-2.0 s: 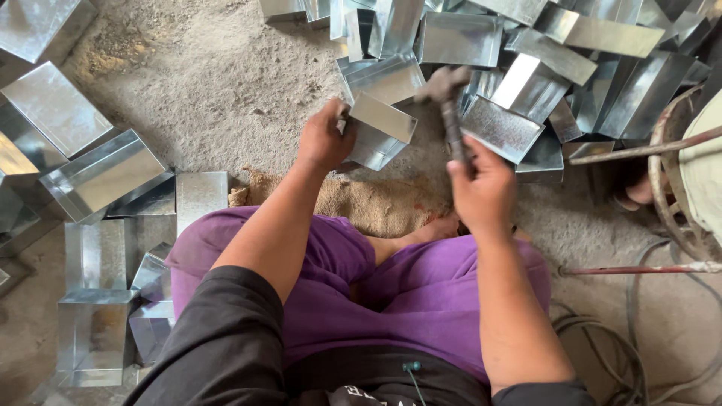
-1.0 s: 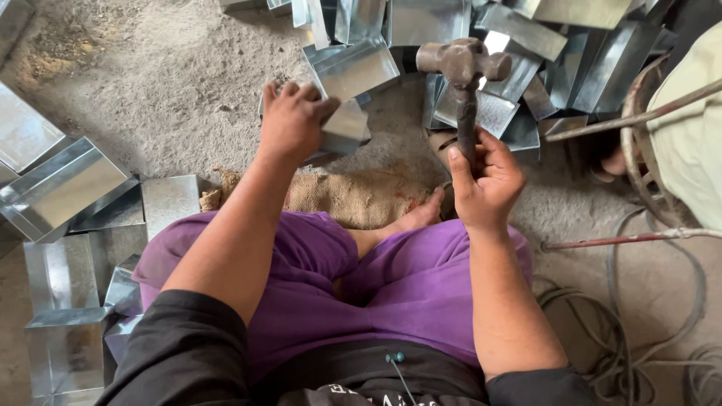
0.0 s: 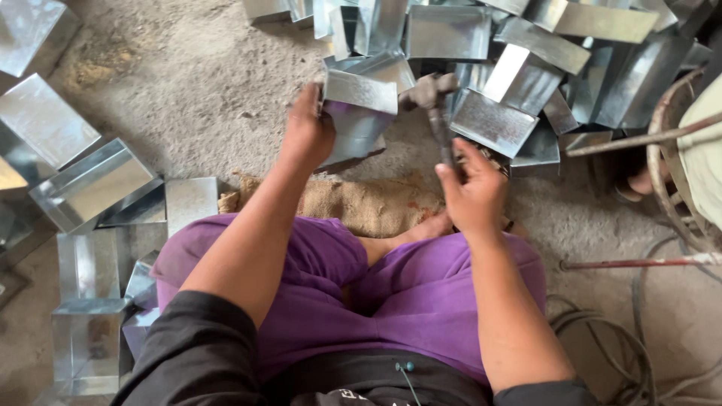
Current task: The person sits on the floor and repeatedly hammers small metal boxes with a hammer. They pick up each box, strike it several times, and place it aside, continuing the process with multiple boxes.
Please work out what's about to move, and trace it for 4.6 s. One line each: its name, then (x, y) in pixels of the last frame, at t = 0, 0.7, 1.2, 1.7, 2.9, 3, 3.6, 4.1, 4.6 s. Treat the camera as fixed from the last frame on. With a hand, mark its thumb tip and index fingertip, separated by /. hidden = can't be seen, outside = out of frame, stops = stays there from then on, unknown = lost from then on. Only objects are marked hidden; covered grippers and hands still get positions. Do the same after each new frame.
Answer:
ball-peen hammer: (439, 121) (382, 75) (446, 114) (433, 121) (443, 131) (441, 130) (426, 129) (478, 124) (397, 130)
open rectangular sheet-metal box: (357, 116) (367, 124) (330, 129) (323, 144) (316, 139) (307, 142) (318, 137) (300, 146) (302, 146)
left hand: (321, 114)/(327, 91) (334, 130)/(332, 102) (335, 136)/(343, 113) (323, 133)/(318, 105) (291, 151)/(267, 86) (289, 141)/(272, 126) (318, 107)/(320, 106) (276, 100)/(287, 120) (276, 101)/(284, 121)
right hand: (439, 165)/(453, 138) (395, 132)/(405, 100) (442, 163)/(455, 141) (436, 166)/(448, 145) (429, 163)/(433, 163) (428, 164)/(430, 163) (423, 169)/(433, 148) (450, 171)/(460, 155) (399, 161)/(407, 144)

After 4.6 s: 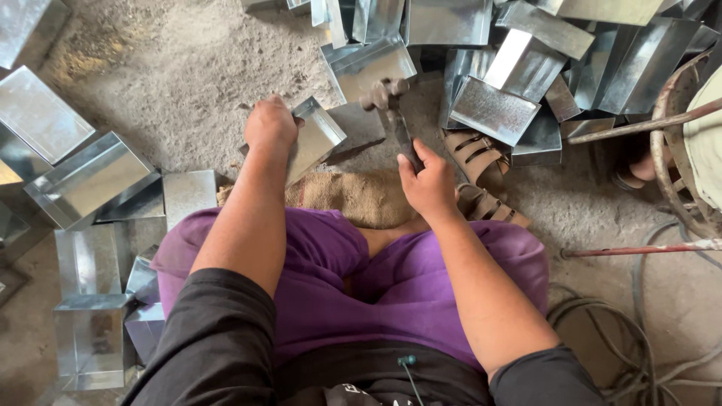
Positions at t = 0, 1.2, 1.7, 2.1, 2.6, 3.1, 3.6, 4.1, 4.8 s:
ball-peen hammer: (397, 122) (423, 118) (392, 123) (426, 124) (552, 119) (425, 125) (673, 167) (408, 122) (401, 137)
open rectangular sheet-metal box: (302, 140) (308, 144) (303, 143) (335, 105) (352, 101) (353, 100) (303, 150) (309, 140) (326, 131)
left hand: (275, 95)/(283, 116) (322, 142)/(278, 93) (314, 138)/(284, 111) (350, 150)/(289, 64) (360, 148)/(318, 68) (358, 148)/(319, 62) (307, 137)/(298, 137) (325, 150)/(294, 88) (307, 111)/(307, 101)
right hand: (400, 153)/(407, 136) (421, 153)/(437, 128) (396, 154)/(406, 140) (425, 156)/(437, 135) (500, 156)/(498, 146) (426, 159)/(438, 136) (592, 176)/(630, 139) (412, 153)/(420, 137) (407, 165)/(411, 152)

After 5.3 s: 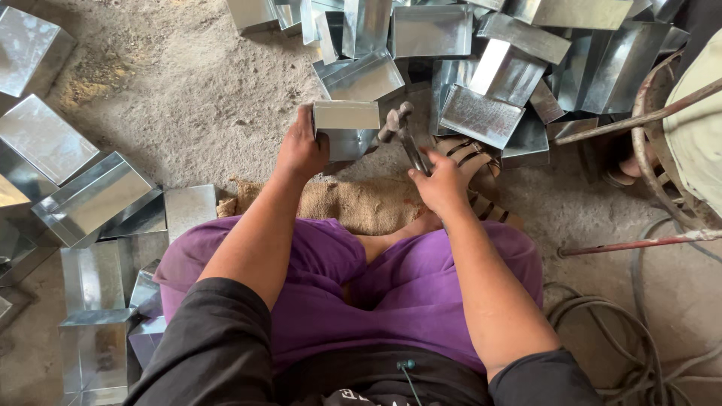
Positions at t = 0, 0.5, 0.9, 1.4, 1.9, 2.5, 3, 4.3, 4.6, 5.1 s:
ball-peen hammer: (407, 142) (443, 90) (543, 91) (447, 29) (432, 121) (398, 134) (404, 125) (384, 152) (398, 139) (395, 138)
open rectangular sheet-metal box: (345, 129) (352, 130) (356, 130) (359, 126) (355, 130) (314, 133) (309, 142) (305, 137) (314, 140) (315, 140)
left hand: (320, 133)/(311, 106) (325, 135)/(317, 110) (330, 137)/(321, 110) (333, 136)/(322, 111) (325, 132)/(324, 105) (319, 122)/(335, 112) (330, 143)/(311, 107) (317, 134)/(304, 104) (310, 166)/(321, 120) (342, 177)/(313, 107)
right hand: (413, 173)/(420, 150) (446, 148)/(460, 113) (467, 114)/(513, 83) (426, 122)/(443, 95) (430, 168)/(441, 138) (407, 167)/(415, 143) (409, 161)/(420, 139) (396, 181)/(400, 162) (403, 170)/(410, 153) (401, 171)/(409, 155)

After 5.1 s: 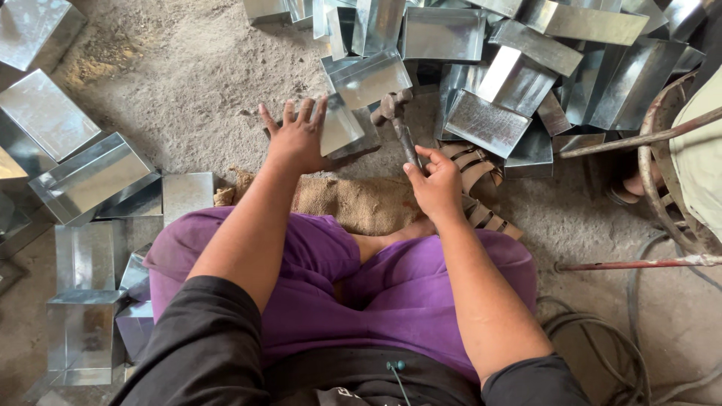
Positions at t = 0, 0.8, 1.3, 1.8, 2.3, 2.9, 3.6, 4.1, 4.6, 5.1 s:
ball-peen hammer: (403, 132) (391, 132) (380, 147) (382, 154) (387, 160) (404, 142) (402, 151) (385, 152) (450, 130) (394, 146)
open rectangular sheet-metal box: (322, 129) (316, 123) (313, 134) (656, 2) hidden hidden hidden hidden hidden hidden
open rectangular sheet-metal box: (94, 178) (94, 178) (94, 178) (94, 178) (94, 178) (94, 178) (125, 192) (253, 118) (319, 131) (325, 123)
left hand: (346, 168)/(321, 95) (324, 166)/(312, 91) (321, 177)/(305, 94) (609, 45)/outside (231, 166)/(205, 136) (202, 237)/(158, 224) (165, 198)/(161, 187) (249, 134)/(246, 141) (340, 164)/(327, 95) (325, 160)/(319, 91)
right hand: (406, 166)/(415, 149) (401, 164)/(409, 148) (385, 171)/(393, 155) (389, 183)/(386, 162) (383, 176)/(390, 175) (404, 160)/(406, 167) (403, 171)/(405, 177) (386, 169)/(390, 168) (437, 159)/(444, 141) (403, 169)/(406, 155)

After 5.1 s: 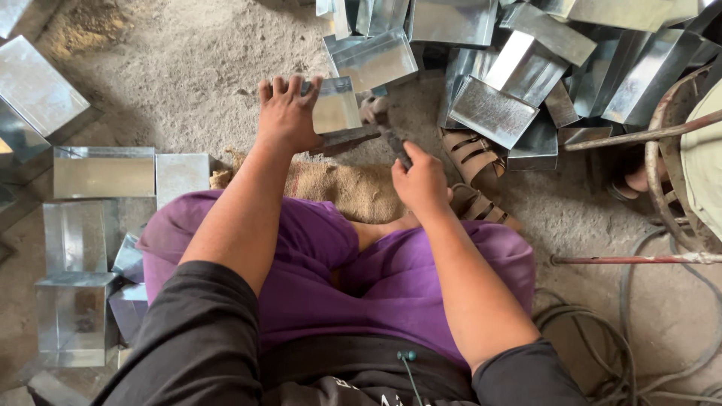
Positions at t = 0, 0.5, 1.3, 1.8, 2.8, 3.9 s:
ball-peen hammer: (389, 134) (640, 143) (386, 121) (618, 123) (436, 108) (425, 117)
open rectangular sheet-metal box: (319, 107) (311, 127) (309, 120) (346, 81) (343, 102) (329, 123)
left hand: (320, 146)/(316, 76) (320, 115)/(290, 109) (319, 116)/(287, 90) (352, 129)/(311, 57) (342, 135)/(315, 62) (324, 107)/(318, 93)
right hand: (398, 158)/(402, 144) (564, 151)/(606, 124) (392, 150)/(400, 128) (568, 165)/(565, 130) (435, 128)/(435, 131) (425, 137)/(424, 137)

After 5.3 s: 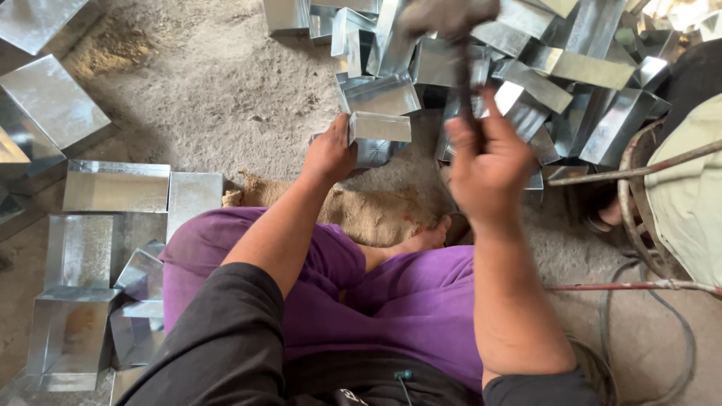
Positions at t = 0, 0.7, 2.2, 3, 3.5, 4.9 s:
ball-peen hammer: (461, 65) (384, 126) (429, 142) (429, 143) (460, 142) (407, 154)
open rectangular sheet-metal box: (378, 139) (373, 142) (333, 142) (313, 151) (313, 150) (323, 134)
left hand: (350, 142)/(346, 117) (349, 144)/(344, 119) (332, 132)/(323, 109) (297, 142)/(296, 133) (311, 141)/(287, 133) (332, 128)/(334, 118)
right hand: (455, 122)/(474, 86) (398, 155)/(404, 128) (425, 165)/(430, 154) (424, 167)/(427, 157) (445, 168)/(448, 159) (410, 173)/(411, 171)

